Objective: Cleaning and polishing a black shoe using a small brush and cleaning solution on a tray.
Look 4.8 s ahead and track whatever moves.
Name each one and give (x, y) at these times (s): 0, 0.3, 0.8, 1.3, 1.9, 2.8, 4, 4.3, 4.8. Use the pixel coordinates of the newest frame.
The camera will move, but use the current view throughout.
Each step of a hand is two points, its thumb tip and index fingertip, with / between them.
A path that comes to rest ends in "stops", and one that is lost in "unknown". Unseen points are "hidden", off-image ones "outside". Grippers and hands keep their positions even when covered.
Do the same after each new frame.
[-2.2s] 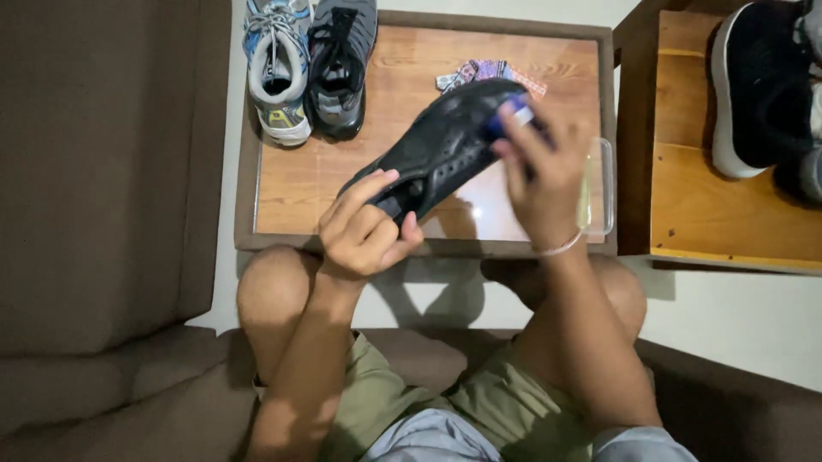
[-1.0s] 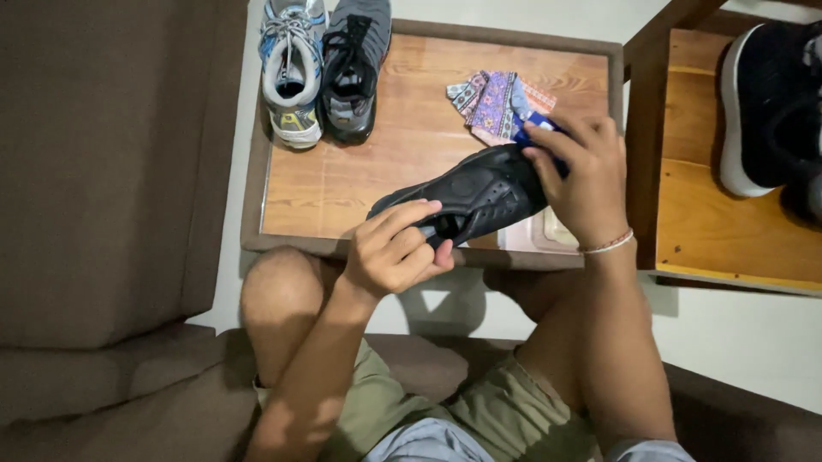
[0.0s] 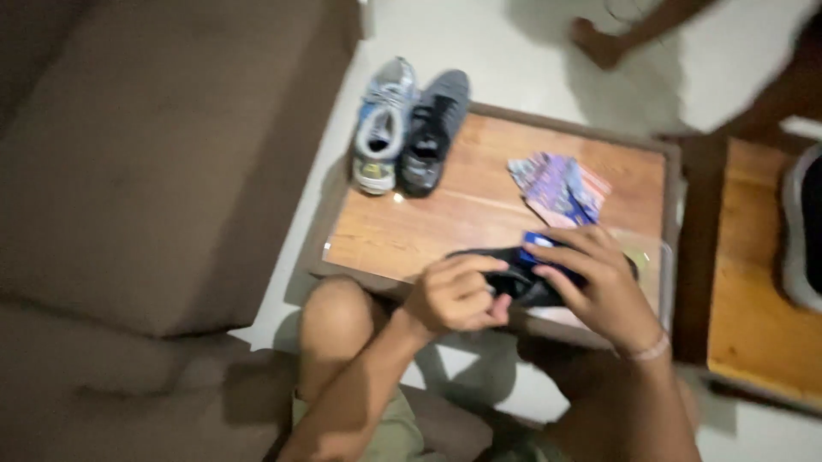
black leather shoe: (524, 277) (541, 266) (528, 278) (531, 277) (544, 276) (519, 249) (516, 215) (509, 217) (515, 220)
small blue brush: (546, 252) (602, 249) (550, 256) (572, 250) (600, 252) (573, 247) (585, 222) (590, 214) (602, 203)
left hand: (508, 292)/(473, 305) (513, 292)/(476, 306) (518, 297)/(482, 309) (511, 300)/(475, 311) (511, 297)/(478, 310) (488, 267)/(464, 291) (462, 252)/(442, 283) (468, 262)/(445, 288) (465, 262)/(444, 288)
right hand: (546, 264)/(537, 245) (583, 250)/(581, 234) (549, 263)/(541, 248) (561, 262)/(552, 246) (587, 264)/(580, 243) (565, 252)/(566, 236) (561, 227)/(575, 207) (563, 221)/(574, 200) (577, 222)/(591, 186)

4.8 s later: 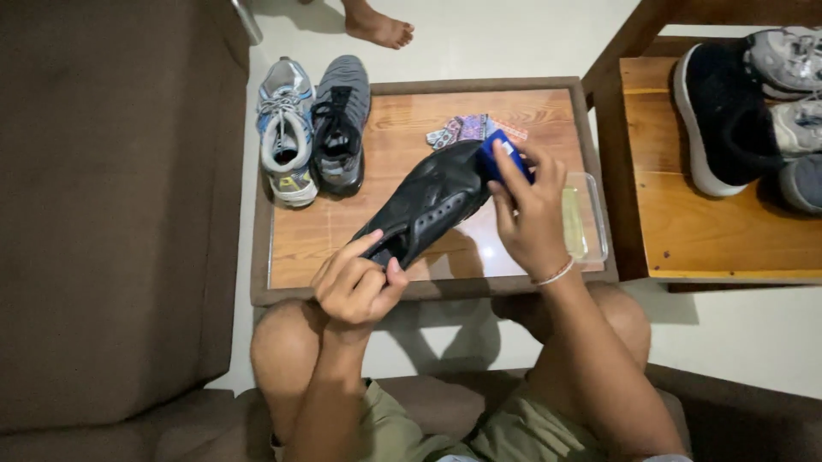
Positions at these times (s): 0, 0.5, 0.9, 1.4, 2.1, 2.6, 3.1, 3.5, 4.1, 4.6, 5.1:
black leather shoe: (426, 201) (428, 209) (429, 200) (425, 198) (399, 216) (403, 230) (431, 236) (439, 237) (446, 211) (423, 192) (421, 185)
small blue brush: (506, 160) (513, 182) (511, 166) (473, 192) (491, 164) (451, 182) (420, 221) (433, 219) (537, 160) (461, 197) (421, 227)
left hand: (390, 257)/(380, 287) (366, 247)/(361, 289) (360, 238)/(358, 282) (366, 241)/(364, 283) (395, 262)/(379, 287) (410, 265)/(389, 288) (429, 265)/(405, 288) (434, 267)/(409, 291) (403, 258)/(386, 289) (363, 228)/(361, 271) (351, 228)/(355, 267)
right hand: (490, 184)/(490, 148) (502, 196)/(505, 162) (492, 182)/(489, 158) (466, 213)/(457, 189) (484, 183)/(466, 162) (461, 194)/(435, 185) (440, 225)/(417, 224) (451, 225)/(430, 224) (532, 176)/(521, 156) (463, 217)/(454, 195) (426, 239)/(407, 228)

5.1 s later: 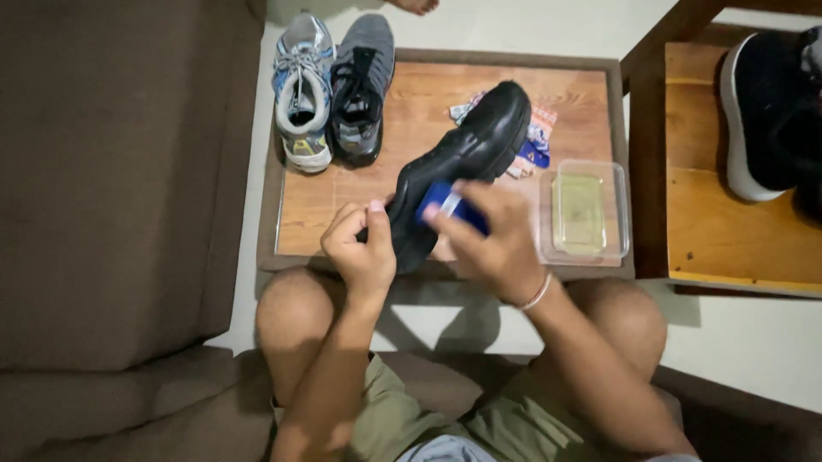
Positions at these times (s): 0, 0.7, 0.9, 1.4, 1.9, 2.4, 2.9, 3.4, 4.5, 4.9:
black leather shoe: (455, 164) (452, 168) (455, 175) (460, 179) (449, 180) (444, 175) (458, 188) (467, 180) (459, 174) (447, 170)
small blue brush: (451, 209) (471, 191) (504, 167) (554, 143) (507, 179) (473, 209) (540, 147) (564, 142) (446, 220) (442, 218)
left hand: (376, 204)/(376, 245) (385, 201)/(386, 243) (387, 205)/(386, 249) (405, 222)/(397, 263) (408, 230)/(400, 263) (419, 235)/(405, 264) (426, 240)/(410, 266) (406, 222)/(399, 259) (374, 209)/(393, 233) (375, 205)/(397, 218)
right hand: (454, 222)/(436, 209) (469, 207)/(456, 190) (488, 188)/(476, 173) (532, 160)/(533, 131) (498, 198)/(493, 171) (479, 217)/(462, 197) (522, 170)/(515, 143) (547, 155)/(555, 123) (449, 240)/(438, 228) (449, 231)/(429, 224)

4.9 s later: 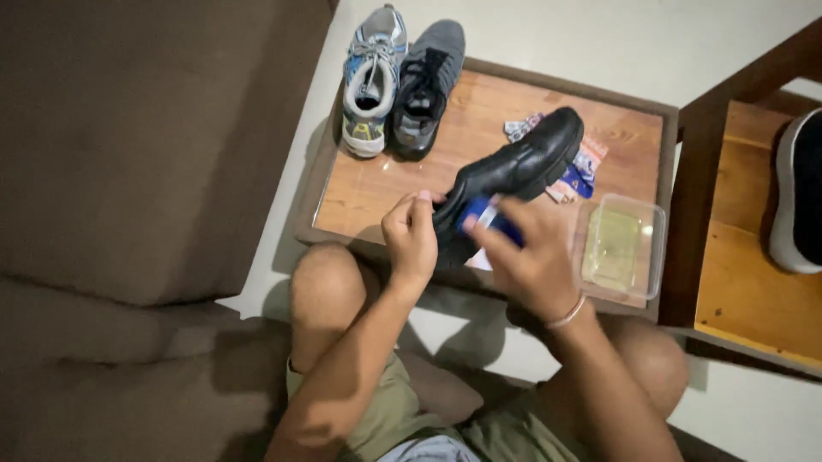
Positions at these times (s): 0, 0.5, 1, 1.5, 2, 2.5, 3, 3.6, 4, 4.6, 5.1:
black leather shoe: (501, 177) (492, 185) (493, 194) (488, 191) (497, 202) (467, 189) (451, 194) (512, 163) (509, 174) (497, 174) (503, 195)
small blue brush: (489, 221) (525, 189) (545, 185) (543, 181) (653, 189) (635, 214) (504, 206) (508, 207) (516, 207) (558, 169) (612, 165)
left hand: (426, 197)/(443, 214) (422, 201)/(442, 216) (416, 197)/(422, 231) (418, 194)/(434, 219) (467, 209)/(471, 196) (462, 193)/(431, 175) (471, 209)/(413, 170) (461, 175)/(437, 158) (458, 198)/(433, 167) (432, 193)/(427, 185) (455, 201)/(440, 188)
right hand: (492, 236)/(477, 224) (510, 207)/(502, 190) (523, 208)/(520, 187) (524, 202)/(519, 179) (630, 200)/(662, 164) (619, 227)/(646, 192) (492, 224)/(510, 181) (497, 216)/(493, 192) (519, 211)/(509, 190) (530, 196)/(536, 172) (575, 174)/(587, 149)

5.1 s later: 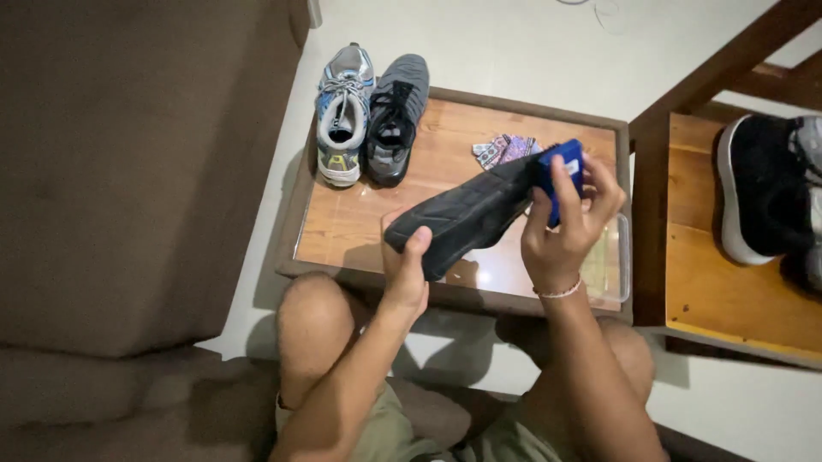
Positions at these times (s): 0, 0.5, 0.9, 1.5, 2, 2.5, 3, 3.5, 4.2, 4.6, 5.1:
black leather shoe: (469, 213) (464, 208) (468, 207) (466, 190) (467, 196) (474, 200) (473, 194) (477, 203) (478, 197) (482, 200) (485, 206)
small blue brush: (561, 178) (522, 185) (561, 177) (475, 233) (612, 230) (495, 233) (471, 223) (545, 179) (476, 224) (479, 229) (475, 240)
left hand: (423, 223)/(409, 211) (419, 219)/(406, 205) (402, 217)/(407, 211) (390, 211)/(417, 201) (390, 208)/(413, 195) (427, 201)/(408, 201) (415, 210)/(410, 210) (416, 212)/(416, 212) (433, 222)/(416, 209) (416, 218)/(420, 215) (411, 213)/(429, 212)
right hand: (531, 189)/(537, 166) (501, 205)/(503, 183) (535, 192)/(543, 170) (468, 245)/(467, 229) (598, 244)/(616, 218) (492, 240)/(489, 212) (466, 233)/(455, 214) (523, 195)/(522, 173) (475, 230)/(468, 210) (479, 238)/(471, 221) (476, 245)/(466, 231)

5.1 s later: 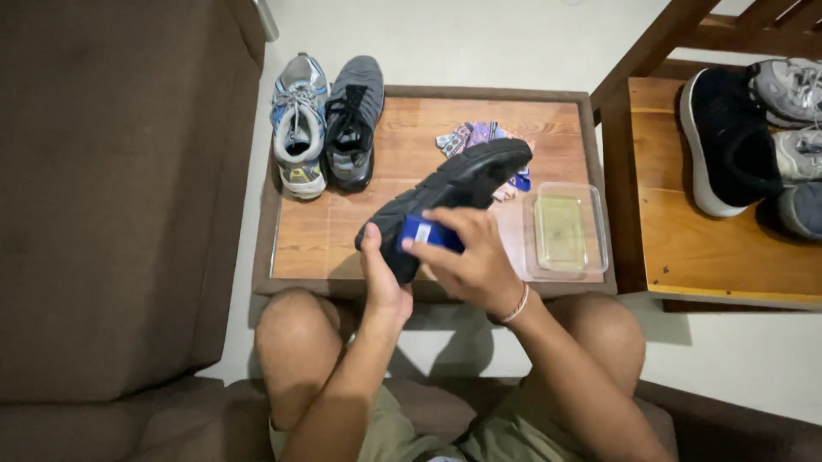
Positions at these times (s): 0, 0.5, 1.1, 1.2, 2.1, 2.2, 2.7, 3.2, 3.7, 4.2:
small blue brush: (430, 235) (468, 181) (516, 153) (467, 182) (444, 213) (419, 238) (460, 187) (478, 178) (455, 199) (439, 218)
left hand: (368, 216)/(389, 212) (364, 217)/(395, 210) (363, 215)/(396, 208) (363, 216)/(395, 208) (392, 227)/(386, 224) (384, 227)/(383, 223) (376, 224)/(376, 219) (377, 223)/(374, 216) (365, 222)/(377, 226) (355, 221)/(383, 211)
right hand: (432, 240)/(420, 227) (454, 194)/(453, 184) (498, 170)/(511, 143) (461, 194)/(464, 174) (443, 228)/(440, 209) (419, 248)/(412, 232) (449, 211)/(444, 192) (463, 194)/(467, 171) (444, 217)/(446, 196) (437, 235)/(436, 212)

